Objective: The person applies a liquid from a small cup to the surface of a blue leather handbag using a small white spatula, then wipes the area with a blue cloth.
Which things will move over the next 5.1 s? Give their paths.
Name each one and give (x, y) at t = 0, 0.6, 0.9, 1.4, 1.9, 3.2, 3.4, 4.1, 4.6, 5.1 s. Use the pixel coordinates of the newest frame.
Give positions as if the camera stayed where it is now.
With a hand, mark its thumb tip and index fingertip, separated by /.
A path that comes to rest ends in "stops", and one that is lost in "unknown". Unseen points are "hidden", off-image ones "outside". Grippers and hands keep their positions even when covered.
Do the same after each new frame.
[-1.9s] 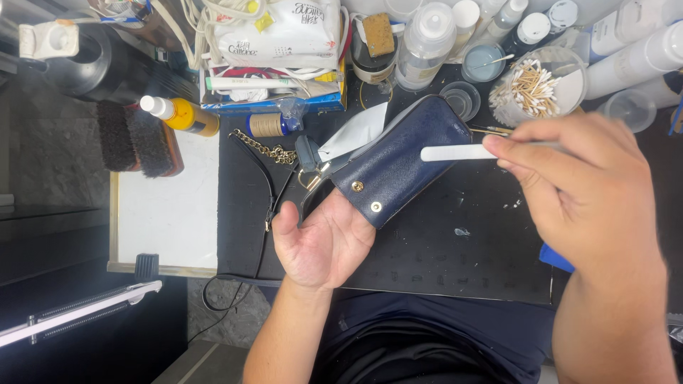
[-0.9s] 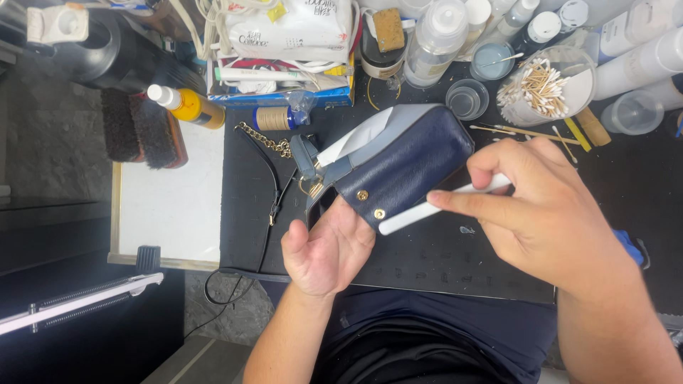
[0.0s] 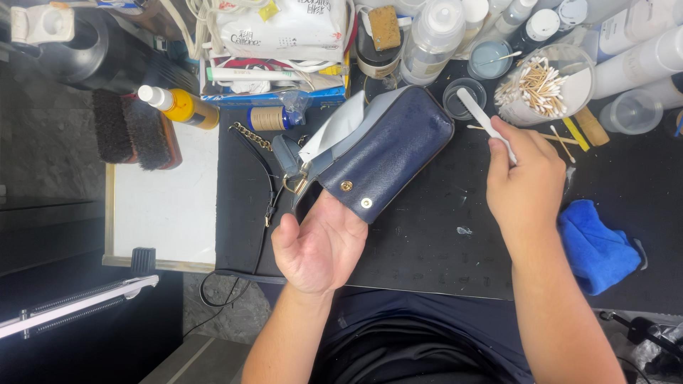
blue leather handbag: (377, 150) (383, 149) (382, 148) (386, 145) (386, 144) (391, 153) (391, 153) (403, 161) stops
small white spatula brush: (488, 126) (483, 113) (486, 114) (484, 148) (431, 194) (447, 170) (412, 207) (427, 225) (434, 225) (428, 241)
left hand: (283, 217)/(355, 148) (291, 218)/(367, 150) (292, 217)/(368, 149) (297, 214)/(373, 152) (296, 208)/(375, 151) (304, 218)/(383, 156) (312, 223)/(384, 164) (333, 233)/(399, 192) (322, 235)/(398, 186) (316, 229)/(400, 184)
right hand: (494, 141)/(496, 122) (488, 128)/(489, 108) (491, 129)/(493, 112) (488, 164)/(491, 146) (438, 208)/(438, 195) (448, 182)/(453, 171) (414, 215)/(420, 200) (429, 231)/(436, 218) (431, 233)/(435, 221) (430, 244)/(439, 238)

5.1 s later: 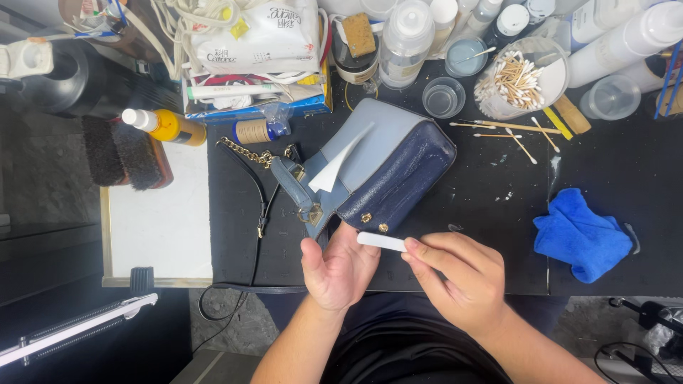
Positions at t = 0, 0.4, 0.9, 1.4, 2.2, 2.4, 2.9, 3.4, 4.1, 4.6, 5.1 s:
blue leather handbag: (376, 166) (374, 171) (385, 168) (362, 169) (360, 175) (362, 181) (359, 175) (358, 185) (313, 190) (350, 255) (341, 222)
small white spatula brush: (403, 245) (477, 176) (416, 214) (489, 178) (474, 219) stops
blue and gray cloth: (583, 235) (583, 235) (583, 235) (583, 235) (604, 262) (597, 220) (394, 203) (430, 169) (607, 201) (595, 210) (595, 210)
left hand: (299, 241)/(380, 190) (310, 244)/(382, 189) (329, 245)/(389, 194) (283, 233)/(352, 178) (274, 218)/(348, 179) (284, 225)/(352, 183) (303, 247)/(364, 196) (290, 270)/(376, 203) (296, 257)/(284, 180) (273, 243)/(302, 214) (369, 322)/(366, 263)
right hand: (413, 248)/(420, 241) (474, 181)/(483, 176) (418, 225)/(424, 213) (486, 190)/(495, 175) (608, 235)/(638, 217) (614, 202)/(654, 173) (348, 241)/(340, 198) (415, 177)/(415, 149) (586, 192)/(598, 177) (416, 315)/(423, 210) (414, 229)/(398, 171)

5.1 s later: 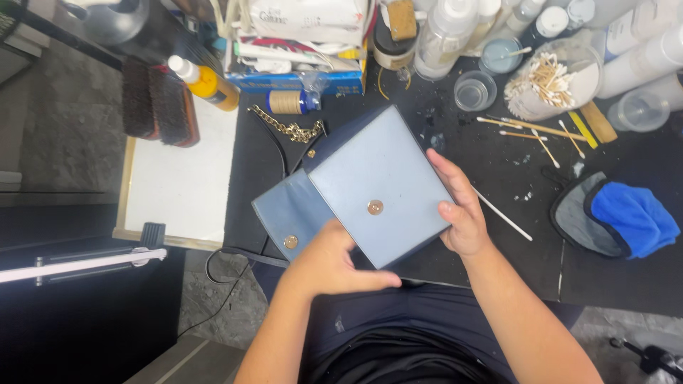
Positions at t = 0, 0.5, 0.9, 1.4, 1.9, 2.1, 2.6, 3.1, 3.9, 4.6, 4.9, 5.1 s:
blue leather handbag: (374, 190) (375, 190) (382, 173) (390, 175) (398, 177) (382, 164) (387, 147) (385, 145) (379, 139) (373, 137) (381, 143) (377, 141)
small white spatula brush: (498, 212) (498, 212) (498, 212) (498, 212) (498, 212) (484, 195) (515, 168) (492, 102) (488, 108) (508, 134) (473, 151) (461, 143)
left hand: (391, 283)/(393, 229) (405, 262)/(401, 235) (391, 258)/(387, 232) (376, 211)/(382, 206) (379, 225)/(391, 196) (369, 227)/(364, 167) (374, 202)/(357, 170) (376, 200)/(357, 176) (374, 193)/(354, 161) (369, 191)/(325, 147) (373, 191)/(344, 140) (375, 190)/(353, 135)
right hand: (442, 204)/(430, 153) (443, 210)/(433, 163) (450, 218)/(438, 163) (445, 226)/(445, 163) (443, 228)/(461, 158) (458, 207)/(472, 179) (514, 181)/(522, 179) (495, 118)/(498, 112) (491, 117)/(495, 112) (506, 154)/(514, 137) (480, 158)/(484, 141) (460, 153)/(452, 138)

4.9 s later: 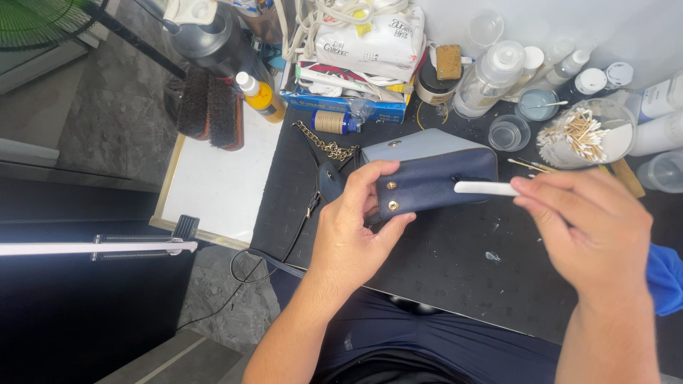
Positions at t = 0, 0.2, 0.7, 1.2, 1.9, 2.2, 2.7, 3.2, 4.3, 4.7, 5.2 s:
blue leather handbag: (427, 173) (424, 171) (425, 165) (429, 162) (433, 160) (430, 156) (432, 149) (435, 148) (436, 151) (440, 173) (440, 169)
small white spatula brush: (510, 190) (502, 182) (440, 189) (492, 186) (530, 143) (525, 147) (539, 146) (494, 167) (478, 172) (523, 173) (496, 182)
left hand: (412, 217)/(391, 165) (414, 216)/(402, 162) (414, 209)/(401, 152) (418, 206)/(402, 150) (418, 202)/(399, 140) (419, 196)/(400, 133) (418, 181)/(396, 124) (394, 188)/(390, 135) (416, 149)/(443, 140) (419, 179)/(449, 165) (400, 151)/(454, 152)
right hand: (518, 198)/(526, 184) (501, 191)/(498, 178) (456, 197)/(452, 188) (500, 193)/(506, 176) (541, 154)/(544, 141) (534, 160)/(536, 146) (549, 156)/(555, 135) (499, 174)/(502, 152) (486, 180)/(481, 158) (526, 181)/(527, 162) (508, 195)/(508, 177)

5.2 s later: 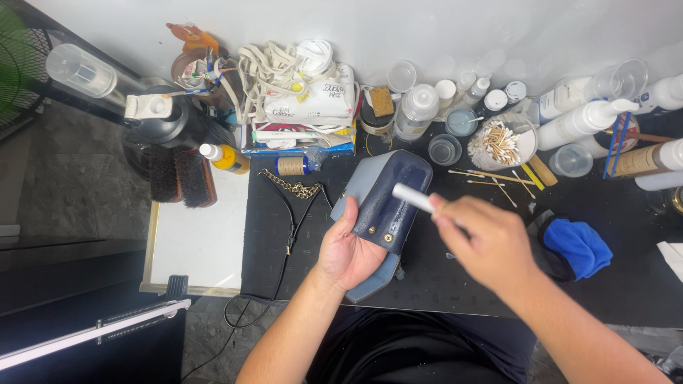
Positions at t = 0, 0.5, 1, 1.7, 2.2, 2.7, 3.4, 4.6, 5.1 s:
blue leather handbag: (384, 205) (385, 200) (387, 211) (375, 216) (378, 212) (382, 217) (384, 214) (379, 213) (379, 209)
small white spatula brush: (432, 205) (421, 237) (440, 198) (459, 166) (460, 161) (459, 161) (414, 232) (407, 225) (399, 243)
left hand: (349, 196)/(393, 188) (375, 216)/(391, 190) (350, 197)/(405, 195) (312, 199)/(375, 187) (317, 195)/(382, 187) (320, 198)/(383, 188) (326, 200)/(393, 187) (311, 194)/(390, 183) (307, 189)/(386, 179)
right hand: (439, 220)/(435, 206) (433, 245)/(427, 229) (439, 212)/(438, 200) (460, 174)/(461, 162) (461, 170)/(462, 158) (460, 170)/(462, 158) (427, 240)/(421, 222) (416, 239)/(411, 218) (408, 252)/(400, 232)

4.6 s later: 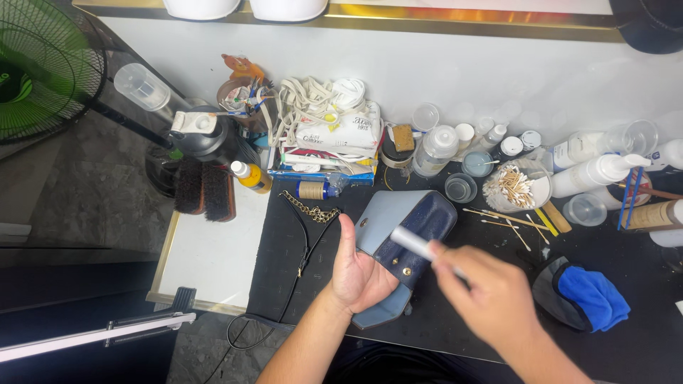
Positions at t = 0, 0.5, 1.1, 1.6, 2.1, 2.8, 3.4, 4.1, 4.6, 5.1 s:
blue leather handbag: (402, 239) (403, 235) (394, 234) (394, 234) (396, 233) (366, 223) (370, 223) (375, 219) (381, 224) (381, 228)
small white spatula brush: (430, 252) (421, 269) (431, 237) (427, 244) (429, 249) (468, 204) (473, 196) (415, 254) (424, 250) (428, 228)
left hand: (340, 215)/(415, 212) (337, 210)/(412, 207) (332, 209)/(406, 207) (330, 209)/(407, 206) (329, 208)/(406, 205) (320, 220)/(365, 204) (328, 221)/(369, 205) (322, 212)/(376, 200) (321, 212)/(381, 200) (321, 218)/(381, 206)
right hand: (438, 267)/(434, 246) (430, 279)/(423, 258) (435, 245)/(425, 237) (432, 250)/(421, 242) (434, 256)/(428, 248) (467, 214)/(467, 199) (475, 203)/(478, 194) (424, 267)/(416, 255) (432, 257)/(428, 246) (436, 239)/(435, 228)

